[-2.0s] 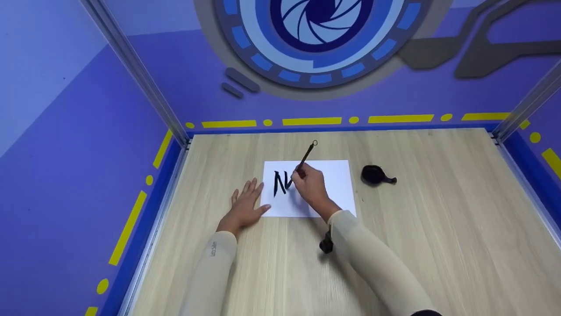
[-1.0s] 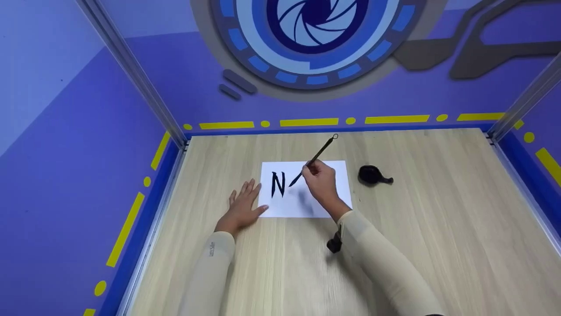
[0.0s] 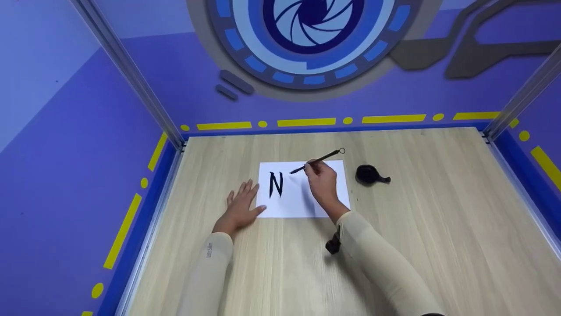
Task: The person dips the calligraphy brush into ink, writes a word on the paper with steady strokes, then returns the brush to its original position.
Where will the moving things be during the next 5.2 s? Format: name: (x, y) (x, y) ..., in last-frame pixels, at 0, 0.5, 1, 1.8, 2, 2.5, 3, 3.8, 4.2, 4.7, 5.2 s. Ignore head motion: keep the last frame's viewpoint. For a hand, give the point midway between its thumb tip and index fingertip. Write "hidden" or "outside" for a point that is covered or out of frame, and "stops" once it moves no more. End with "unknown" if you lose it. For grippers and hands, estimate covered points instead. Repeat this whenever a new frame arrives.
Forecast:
black calligraphy brush: (316, 162) (314, 164) (310, 165) (306, 166) (306, 166) (304, 167) (305, 166) (305, 169) (311, 169) (308, 173) (307, 174)
right hand: (308, 168) (306, 170) (305, 170) (301, 171) (301, 171) (300, 173) (300, 175) (302, 180) (306, 178) (303, 183) (304, 183)

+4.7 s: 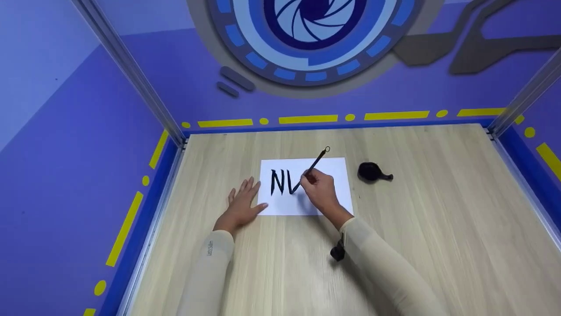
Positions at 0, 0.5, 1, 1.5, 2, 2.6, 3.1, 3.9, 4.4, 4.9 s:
black calligraphy brush: (309, 170) (309, 172) (307, 169) (310, 161) (308, 162) (307, 163) (307, 168) (335, 163) (340, 166) (333, 167)
right hand: (304, 181) (305, 180) (305, 175) (307, 168) (307, 167) (305, 171) (304, 175) (328, 171) (332, 172) (326, 173)

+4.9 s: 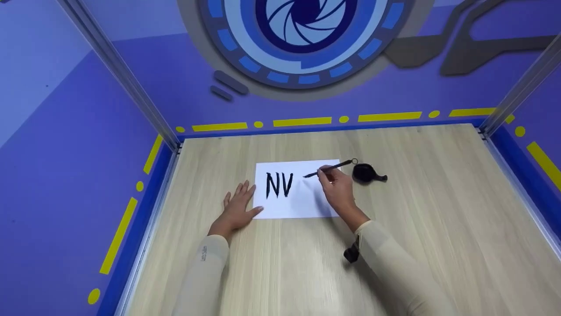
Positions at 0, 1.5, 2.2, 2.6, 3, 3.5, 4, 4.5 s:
black calligraphy brush: (328, 169) (317, 169) (314, 170) (312, 170) (313, 170) (313, 170) (312, 169) (319, 164)
right hand: (321, 175) (312, 173) (311, 174) (308, 175) (308, 177) (309, 180) (308, 182) (314, 170)

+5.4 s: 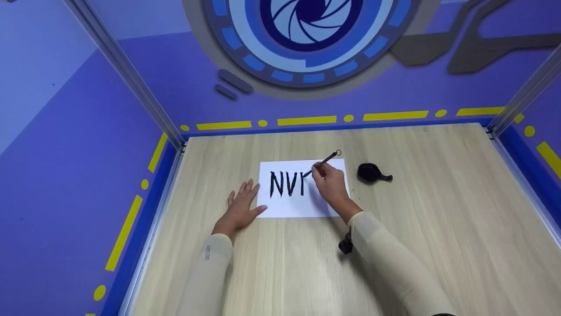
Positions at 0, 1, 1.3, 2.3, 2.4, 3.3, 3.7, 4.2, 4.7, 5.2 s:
black calligraphy brush: (320, 165) (323, 164) (323, 164) (329, 167) (328, 166) (325, 167) (326, 166) (323, 165) (324, 167) (341, 161)
right hand: (316, 172) (318, 171) (318, 172) (322, 172) (322, 171) (320, 173) (321, 174) (319, 177) (321, 178) (334, 170)

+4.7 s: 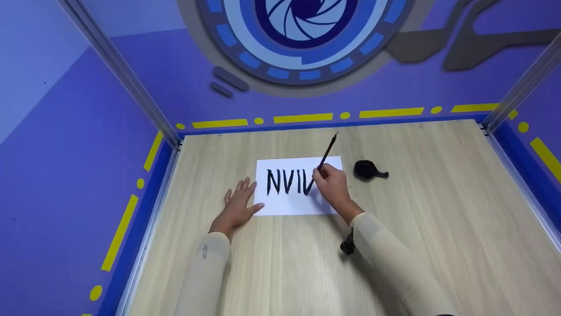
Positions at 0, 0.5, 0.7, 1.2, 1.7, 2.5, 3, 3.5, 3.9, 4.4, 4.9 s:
black calligraphy brush: (321, 164) (338, 158) (335, 159) (324, 165) (326, 157) (323, 160) (323, 162) (321, 164) (313, 172) (342, 156) (353, 158)
right hand: (318, 176) (330, 167) (328, 167) (318, 177) (321, 166) (318, 166) (320, 169) (319, 176) (311, 184) (333, 163) (344, 163)

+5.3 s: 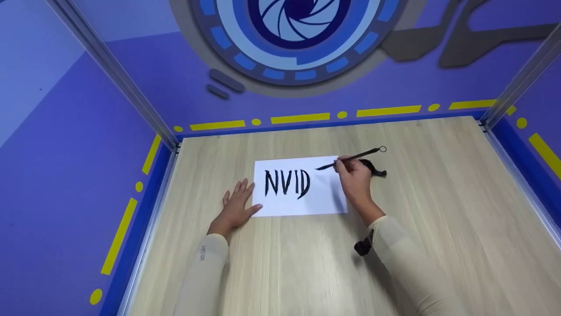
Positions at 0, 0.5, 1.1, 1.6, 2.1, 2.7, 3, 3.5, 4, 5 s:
black calligraphy brush: (348, 159) (341, 160) (342, 157) (344, 158) (337, 160) (331, 160) (330, 159) (329, 160) (327, 160) (323, 164)
right hand: (339, 165) (334, 166) (334, 163) (336, 164) (330, 167) (325, 168) (325, 168) (326, 167) (322, 170) (321, 174)

